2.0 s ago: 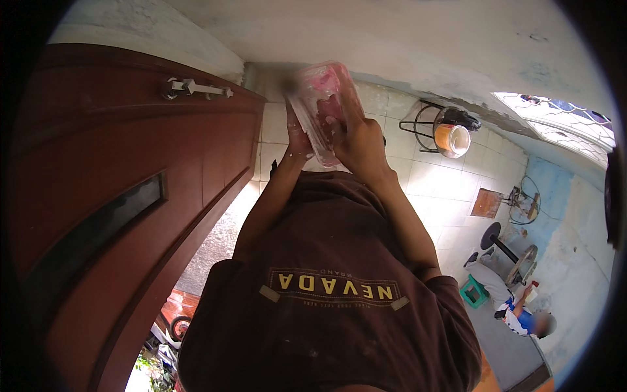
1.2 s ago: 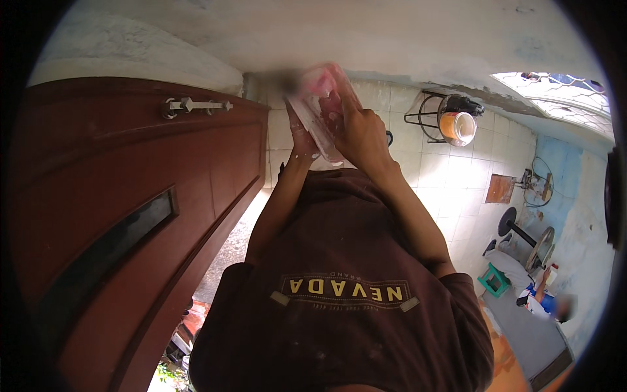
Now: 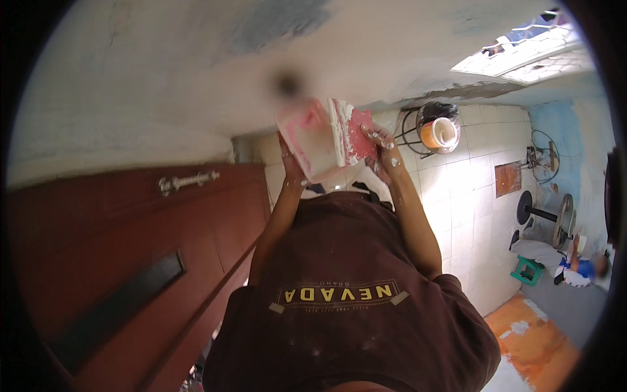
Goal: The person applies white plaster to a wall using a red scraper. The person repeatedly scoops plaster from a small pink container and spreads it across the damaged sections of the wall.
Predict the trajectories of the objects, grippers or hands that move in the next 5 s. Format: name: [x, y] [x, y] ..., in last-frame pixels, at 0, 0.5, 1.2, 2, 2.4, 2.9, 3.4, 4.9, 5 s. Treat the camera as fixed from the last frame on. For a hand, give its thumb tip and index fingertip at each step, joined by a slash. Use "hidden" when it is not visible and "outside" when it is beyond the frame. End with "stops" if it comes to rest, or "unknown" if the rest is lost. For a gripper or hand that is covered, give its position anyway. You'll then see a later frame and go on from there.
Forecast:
small pink plastic container: [312, 140] [336, 110] [337, 123] [304, 116] [288, 112] [295, 111] [294, 113] [282, 117] [279, 118]
red plaster scraper: [353, 134] [452, 68] [447, 43] [472, 7] outside outside outside outside outside
left hand: [277, 133]/[301, 117] [308, 107]/[326, 94] [319, 125]/[332, 111] [288, 119]/[293, 102] [263, 106]/[286, 97] [267, 104]/[288, 93] [269, 107]/[287, 96] [257, 114]/[272, 102] [255, 114]/[271, 103]
right hand: [366, 128]/[356, 123] [462, 73]/[456, 69] [438, 41]/[438, 37] [469, 4]/outside outside outside outside outside outside

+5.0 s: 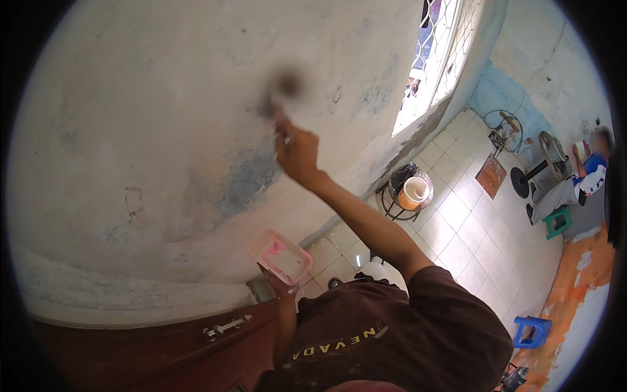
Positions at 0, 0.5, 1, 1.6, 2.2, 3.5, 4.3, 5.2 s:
small pink plastic container: [281, 258] [281, 258] [282, 256] [276, 284] [292, 277] [307, 291] [278, 267] [257, 285]
red plaster scraper: [277, 113] [276, 72] [319, 76] [391, 139] [369, 163] [276, 139] [258, 165] [388, 38]
left hand: [261, 261]/[270, 247] [260, 263]/[268, 248] [261, 262]/[269, 247] [270, 305]/[277, 290] [282, 284]/[291, 268] [299, 303]/[303, 285] [263, 277]/[273, 259] [241, 295]/[248, 278]
right hand: [282, 132]/[275, 111] [286, 95]/[291, 65] [321, 93]/[325, 65] [393, 133]/[388, 133] [370, 159]/[366, 158] [292, 157]/[285, 122] [274, 176]/[262, 154] [390, 35]/[392, 26]

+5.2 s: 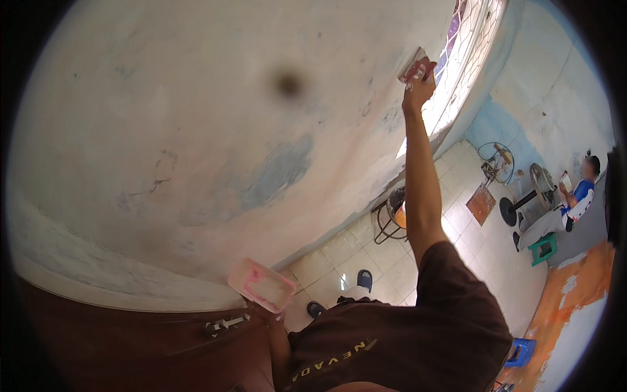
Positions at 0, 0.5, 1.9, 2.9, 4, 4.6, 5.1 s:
small pink plastic container: [263, 285] [265, 274] [319, 262] [373, 250] [357, 269] [326, 283] [328, 293]
red plaster scraper: [416, 68] [353, 87] [358, 26] [497, 19] [497, 10] outside outside
left hand: [246, 294]/[254, 277] [246, 282]/[256, 267] [294, 266]/[309, 247] [354, 259]/[364, 236] [335, 279]/[347, 254] [308, 297]/[316, 268] [311, 310]/[318, 282]
right hand: [419, 65]/[420, 58] [357, 102]/[351, 85] [372, 50]/[363, 17] [498, 19]/[493, 14] [502, 18]/[494, 9] [483, 2]/outside outside

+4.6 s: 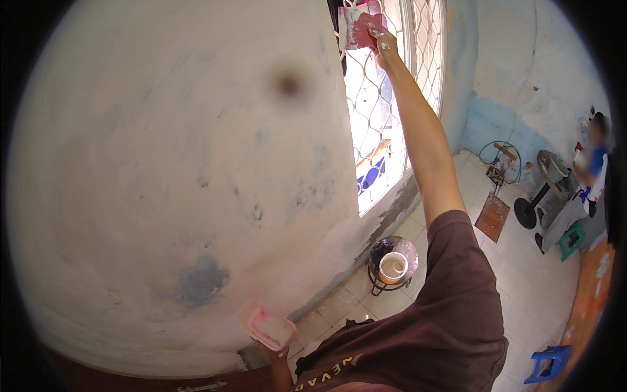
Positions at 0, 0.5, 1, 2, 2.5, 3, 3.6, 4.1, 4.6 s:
small pink plastic container: [266, 326] [270, 332] [312, 363] [329, 321] [326, 331] [326, 328] [325, 318] [317, 323] [287, 339]
red plaster scraper: [359, 28] [343, 28] [341, 42] [326, 91] [347, 88] [338, 75] [329, 87] [334, 94] [314, 119]
left hand: [252, 334]/[261, 317] [255, 342]/[264, 325] [303, 371]/[305, 358] [316, 329]/[323, 313] [316, 343]/[318, 326] [317, 340]/[320, 323] [314, 330]/[316, 313] [308, 335]/[311, 318] [277, 348]/[283, 333]
right hand: [369, 26]/[368, 21] [353, 25]/[348, 19] [349, 37]/[343, 33] [336, 84]/[325, 79] [356, 90]/[352, 84] [347, 72]/[341, 69] [336, 86]/[331, 78] [338, 104]/[337, 80] [315, 134]/[310, 111]

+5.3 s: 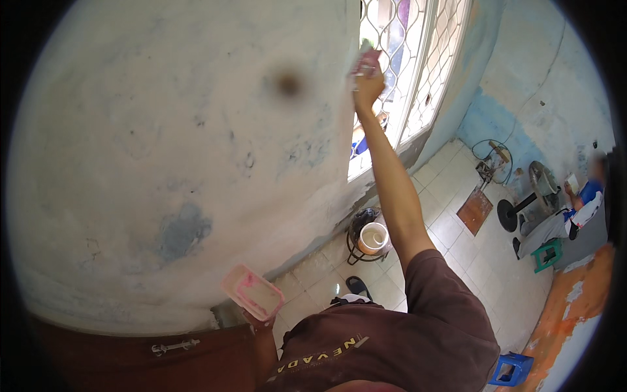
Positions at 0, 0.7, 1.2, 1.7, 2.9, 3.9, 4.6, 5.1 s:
small pink plastic container: [254, 293] [264, 288] [272, 287] [273, 286] [281, 287] [291, 288] [275, 267] [264, 268]
red plaster scraper: [366, 61] [276, 41] [338, 59] [345, 104] [295, 185] [303, 111] [275, 117] [244, 80]
left hand: [243, 300]/[252, 285] [251, 296]/[258, 279] [258, 295]/[269, 277] [261, 295]/[269, 278] [271, 295]/[275, 278] [281, 297]/[285, 279] [265, 278]/[272, 259] [247, 275]/[260, 259]
right hand: [362, 65]/[362, 60] [283, 63]/[282, 38] [335, 67]/[339, 46] [340, 111]/[344, 93] [301, 194]/[290, 179] [302, 121]/[303, 105] [287, 129]/[276, 111] [262, 97]/[252, 72]

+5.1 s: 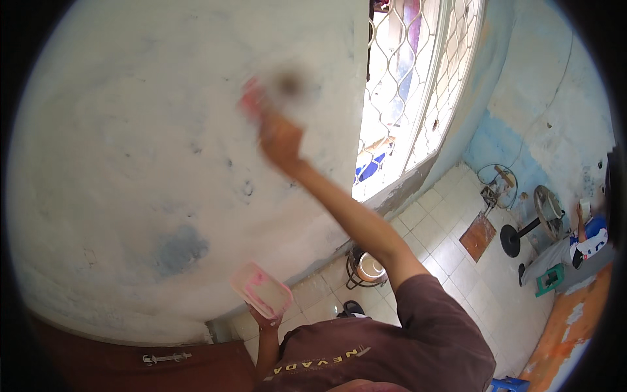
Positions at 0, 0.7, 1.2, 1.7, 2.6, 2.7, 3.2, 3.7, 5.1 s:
small pink plastic container: [263, 290] [236, 310] [228, 318] [223, 321] [228, 322] [228, 320] [244, 309] [257, 305] [264, 302]
red plaster scraper: [253, 100] [203, 193] [344, 112] [343, 153] [330, 140] [265, 172] [356, 142] [343, 182] [281, 209]
left hand: [246, 296]/[259, 281] [221, 315]/[232, 298] [214, 323]/[225, 309] [209, 325]/[219, 312] [215, 326]/[224, 311] [217, 324]/[227, 308] [230, 316]/[241, 297] [245, 307]/[254, 292] [254, 302]/[263, 291]
right hand: [271, 119]/[262, 92] [222, 205]/[202, 187] [341, 114]/[344, 111] [335, 169]/[336, 162] [323, 148]/[335, 130] [264, 190]/[265, 168] [346, 155]/[353, 140] [340, 186]/[344, 175] [279, 222]/[284, 203]

